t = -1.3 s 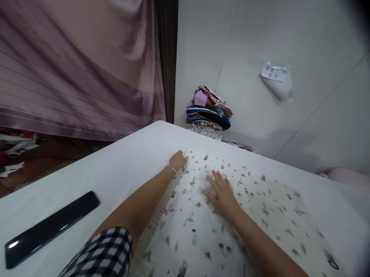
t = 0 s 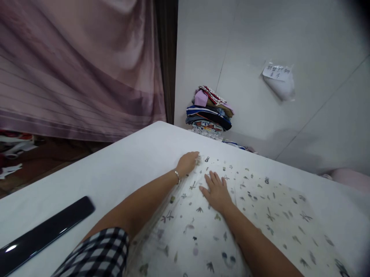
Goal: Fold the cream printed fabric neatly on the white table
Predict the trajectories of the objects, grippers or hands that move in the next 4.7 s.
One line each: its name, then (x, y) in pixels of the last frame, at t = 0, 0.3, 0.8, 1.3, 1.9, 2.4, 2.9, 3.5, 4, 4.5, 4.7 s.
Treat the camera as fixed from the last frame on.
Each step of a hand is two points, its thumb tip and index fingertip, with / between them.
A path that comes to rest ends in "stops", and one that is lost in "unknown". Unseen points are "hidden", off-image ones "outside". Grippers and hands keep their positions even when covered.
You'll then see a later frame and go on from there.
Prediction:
cream printed fabric: (234, 219) (235, 219) (236, 217) (235, 217) (236, 218) (235, 218) (233, 219) (230, 220) (224, 217) stops
left hand: (194, 160)/(198, 154) (191, 154)/(188, 152) (190, 154)/(190, 151) (195, 159)/(196, 158) (192, 151)/(191, 150) (191, 154)/(190, 152) unknown

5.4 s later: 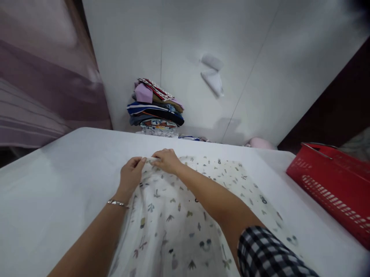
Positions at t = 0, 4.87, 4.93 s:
cream printed fabric: (198, 215) (225, 264) (223, 259)
left hand: (146, 159)/(145, 161) outside outside

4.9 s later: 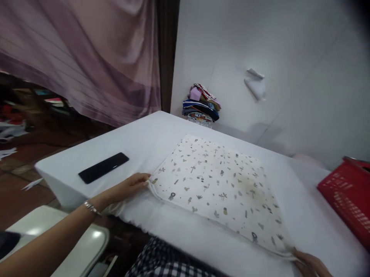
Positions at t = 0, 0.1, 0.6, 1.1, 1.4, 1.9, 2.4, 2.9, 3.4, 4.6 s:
cream printed fabric: (217, 181) (217, 180) (215, 183) (216, 178) (211, 181) (209, 174) (209, 171) (210, 170) (208, 170) (203, 166)
left hand: (149, 182)/(152, 182) (149, 182)/(151, 182) (161, 175)/(160, 177) (178, 174)/(180, 165) (180, 156)/(179, 154) (179, 156)/(178, 151) (178, 157)/(178, 151) (178, 158)/(178, 151) (175, 153)/(174, 154) (174, 155)/(173, 156)

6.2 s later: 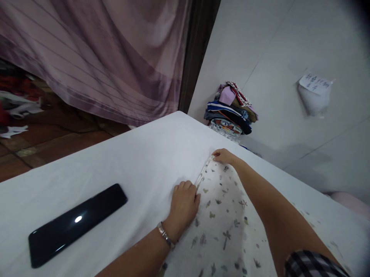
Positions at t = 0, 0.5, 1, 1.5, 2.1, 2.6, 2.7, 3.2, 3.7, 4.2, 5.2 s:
cream printed fabric: (243, 225) (242, 226) (241, 226) (244, 229) (243, 230) (244, 231) (244, 231) (248, 239) (248, 244) (246, 242) (246, 240)
right hand: (214, 160)/(212, 157) (216, 153)/(217, 152) (213, 154)/(213, 152) (215, 160)/(211, 159) (211, 161)/(208, 162) (207, 166)/(204, 161) (207, 166)/(204, 161) (209, 167)/(212, 158) (223, 169)/(227, 162) (247, 173)/(247, 167) (216, 168)/(219, 160)

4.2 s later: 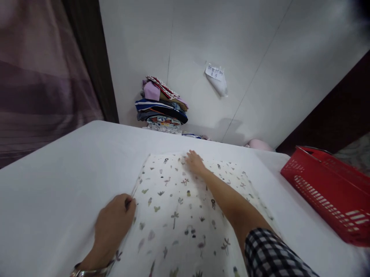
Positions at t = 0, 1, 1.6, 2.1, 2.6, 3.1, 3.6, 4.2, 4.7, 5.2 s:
left hand: (133, 199)/(132, 204) (131, 203)/(131, 206) (135, 201)/(132, 203) (136, 202)/(135, 205) (138, 202)/(136, 206) (137, 202)/(137, 206) (134, 202)/(135, 205) (142, 206)/(144, 197) (136, 204)/(141, 199) (146, 210)/(151, 211)
right hand: (186, 158)/(187, 154) (157, 168)/(161, 159) (148, 171)/(141, 173) (147, 175)/(146, 176) (148, 173)/(145, 175) (149, 173)/(145, 175) (148, 174)/(141, 175) (150, 174)/(146, 176) (148, 174)/(144, 177) (153, 173)/(147, 176)

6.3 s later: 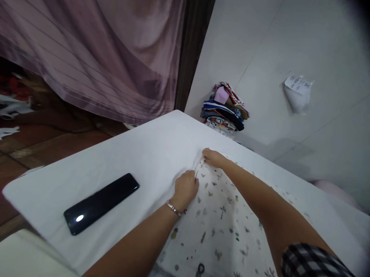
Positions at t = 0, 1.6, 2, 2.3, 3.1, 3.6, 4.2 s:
cream printed fabric: (238, 212) (238, 213) (238, 213) (238, 213) (233, 211) (232, 207) (232, 206)
left hand: (196, 180)/(194, 179) (196, 177)/(195, 181) (196, 178)/(194, 179) (199, 178)/(194, 180) (192, 173)/(190, 170) stops

